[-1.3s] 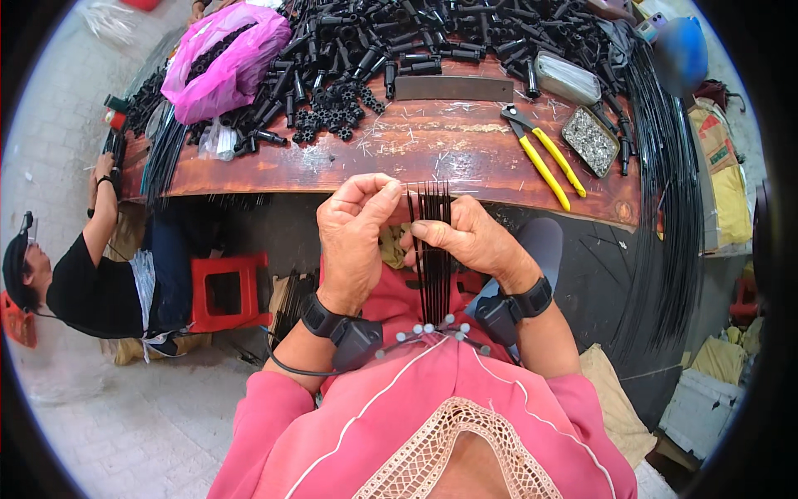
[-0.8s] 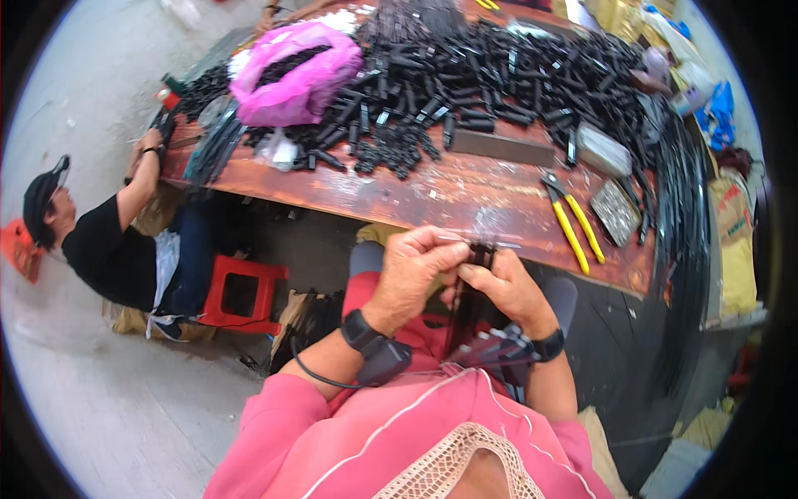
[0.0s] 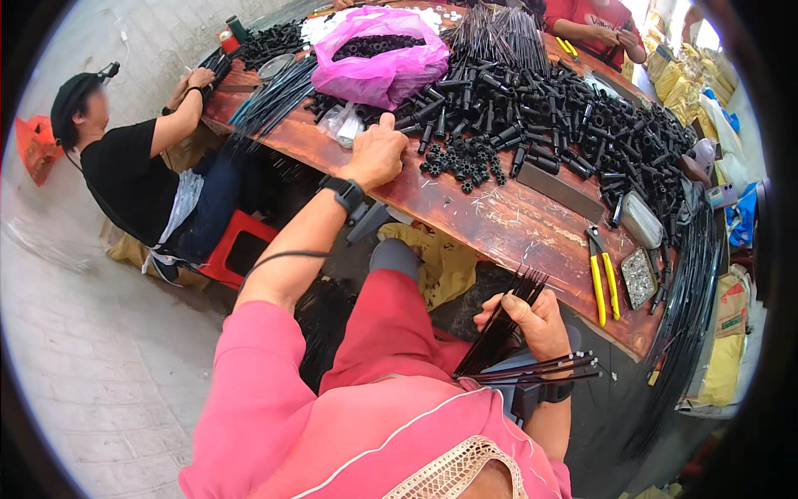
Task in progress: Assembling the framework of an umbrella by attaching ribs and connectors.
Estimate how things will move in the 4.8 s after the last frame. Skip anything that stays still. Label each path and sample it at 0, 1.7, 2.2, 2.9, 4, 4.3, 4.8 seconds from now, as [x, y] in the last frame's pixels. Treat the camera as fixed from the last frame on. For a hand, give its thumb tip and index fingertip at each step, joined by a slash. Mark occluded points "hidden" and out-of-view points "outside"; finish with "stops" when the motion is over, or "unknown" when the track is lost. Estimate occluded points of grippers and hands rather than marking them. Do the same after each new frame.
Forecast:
bundle of black umbrella ribs: [499, 331] [478, 334] [502, 334] [493, 339] stops
black tubular umbrella runner: hidden [348, 145] [378, 155] [472, 243] stops
left hand: [391, 154]/[401, 149] [361, 146]/[352, 149] [407, 165]/[406, 149] [498, 238]/[510, 225] [498, 252]/[510, 228] stops
right hand: [506, 297]/[488, 307] [487, 302]/[473, 310] [504, 298]/[486, 310] [503, 293]/[485, 298] [500, 298]/[482, 310] stops

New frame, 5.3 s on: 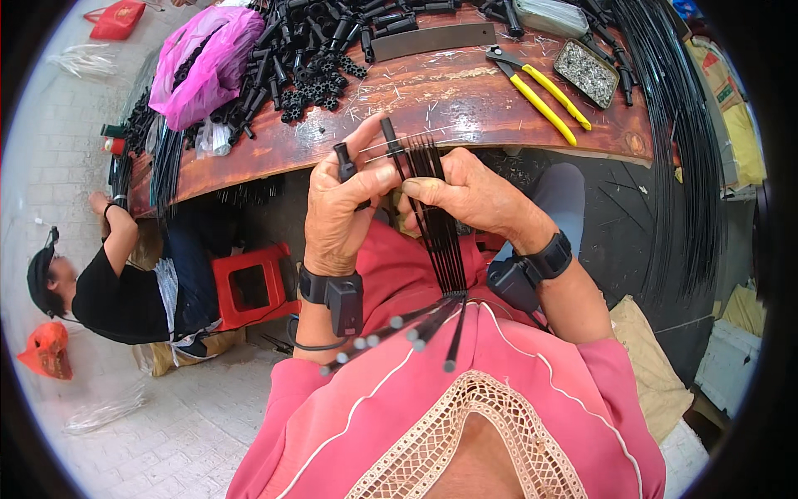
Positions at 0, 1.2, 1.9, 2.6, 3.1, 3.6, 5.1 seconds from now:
slim black notched connector: [390, 137] [384, 135] [392, 143] [392, 147] [390, 145] [407, 134] [417, 143]
black tubular umbrella runner: [350, 173] [352, 168] [363, 174] [360, 178] [361, 179] [373, 169] [394, 96]
left hand: [385, 172]/[377, 125] [381, 141]/[372, 134] [371, 149]/[372, 144] [374, 155]/[369, 115] [371, 154]/[365, 116] [390, 145]/[382, 110] [391, 85]/[399, 70]
right hand: [406, 185]/[403, 206] [407, 169]/[414, 179] [414, 173]/[412, 187] [411, 173]/[419, 188] [412, 163]/[416, 176] [422, 168]/[400, 132] [427, 167]/[415, 158]

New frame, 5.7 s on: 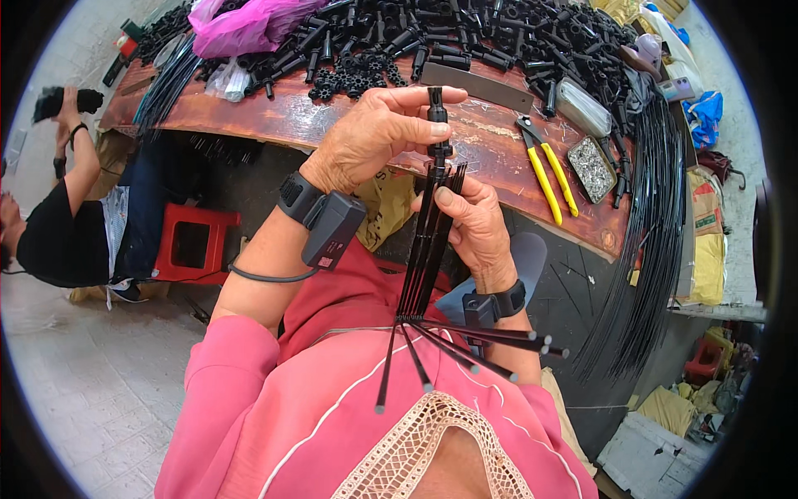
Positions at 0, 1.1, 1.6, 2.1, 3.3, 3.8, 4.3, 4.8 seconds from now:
bundle of black umbrella ribs: [428, 249] [429, 251] [430, 250] [430, 252] [440, 253] [435, 250] [412, 237] [400, 243]
black tubular umbrella runner: [438, 122] [440, 133] [442, 140] [443, 142] [437, 145] [438, 134] [428, 120] [403, 125]
left hand: [445, 128]/[458, 99] [441, 145]/[466, 101] [433, 174]/[465, 95] [429, 175]/[469, 103] [414, 192]/[447, 103] [403, 166]/[411, 94] [420, 166]/[407, 139] [415, 153]/[410, 151]
right hand: [439, 191]/[429, 177] [442, 188]/[430, 177] [442, 186]/[429, 175] [441, 189]/[429, 179] [434, 199]/[421, 182] [439, 190]/[426, 166] [424, 171]/[420, 145] [401, 179]/[403, 140]

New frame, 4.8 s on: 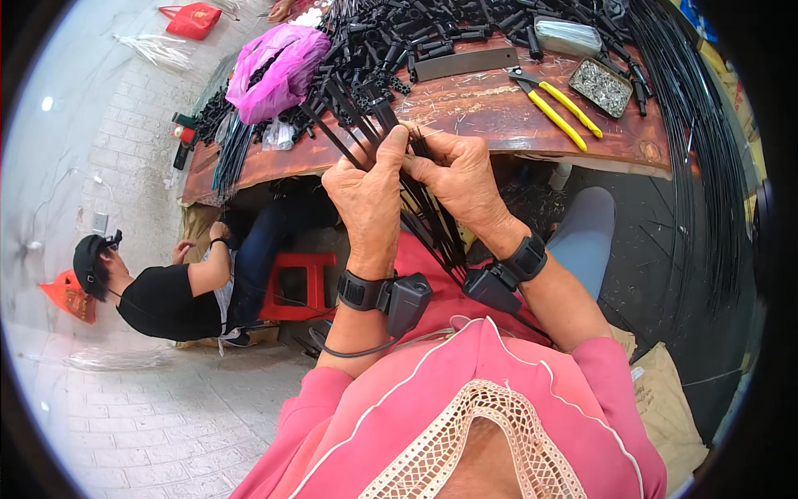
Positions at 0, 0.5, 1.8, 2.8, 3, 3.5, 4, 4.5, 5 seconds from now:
bundle of black umbrella ribs: [420, 210] [422, 203] [411, 208] [403, 204] stops
black tubular umbrella runner: [384, 115] [385, 112] [371, 123] [367, 121] [368, 123] [371, 120] [374, 124] [365, 122] [371, 126]
left hand: [396, 130]/[399, 132] [394, 129]/[390, 125] [368, 134]/[380, 139] [356, 136]/[381, 132] [359, 133]/[377, 133] [361, 132]/[382, 135] [362, 135]/[385, 134] [359, 134]/[382, 129] [358, 138]/[391, 129]
right hand: [402, 156]/[396, 128] [409, 156]/[415, 139] [396, 160]/[407, 177] [389, 164]/[397, 159] [393, 156]/[400, 165] [395, 159]/[405, 161] [400, 161]/[410, 171] [387, 163]/[401, 174] [396, 169]/[406, 163]

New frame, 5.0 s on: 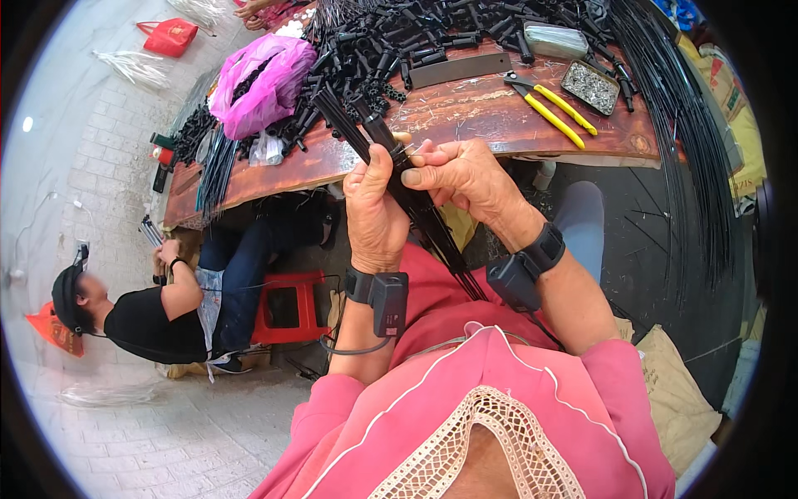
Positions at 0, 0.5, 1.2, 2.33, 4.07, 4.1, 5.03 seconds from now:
bundle of black umbrella ribs: [418, 210] [421, 198] [422, 201] [417, 189] [414, 201] [414, 201] [431, 180]
black tubular umbrella runner: [379, 132] [391, 129] [400, 140] [392, 133] [386, 153] [386, 154] [410, 126]
yellow-handled pliers: [547, 102] [547, 102] [547, 102] [547, 102] [544, 135] [546, 134] [489, 155]
left hand: [368, 144]/[399, 135] [374, 139]/[414, 134] [389, 148]/[430, 143] [382, 144]/[418, 120] [354, 159]/[423, 152] [357, 158]/[425, 151] [375, 135]/[454, 132]
right hand: [408, 175]/[414, 170] [415, 172]/[430, 180] [425, 175]/[426, 139] [428, 165]/[429, 152] [533, 121]/[542, 131] [530, 121]/[534, 136] [504, 163]/[487, 120]

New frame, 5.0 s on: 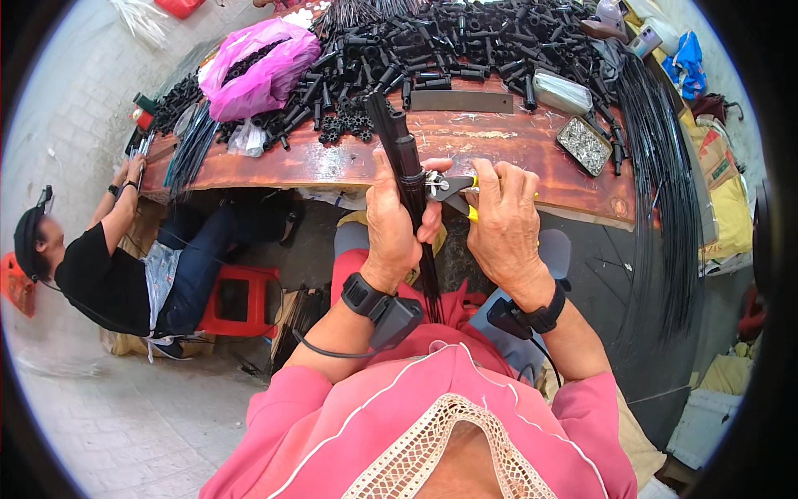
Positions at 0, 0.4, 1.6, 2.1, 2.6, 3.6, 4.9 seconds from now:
black tubular umbrella runner: [407, 152] [413, 149] [421, 142] [418, 144] [421, 162] [415, 172] [396, 165]
yellow-handled pliers: [475, 195] [469, 192] [470, 189] [482, 191] [495, 202] [502, 216] [483, 214]
left hand: [369, 154]/[447, 166] [376, 149]/[451, 163] [381, 143]/[456, 159] [378, 145]/[452, 158] [462, 207]/[460, 184] [465, 231]/[464, 195] [355, 160]/[449, 176]
right hand: [486, 204]/[482, 161] [479, 194]/[481, 159] [476, 195]/[479, 154] [493, 189]/[488, 164] [516, 217]/[503, 172] [506, 242]/[519, 206] [500, 227]/[501, 209]

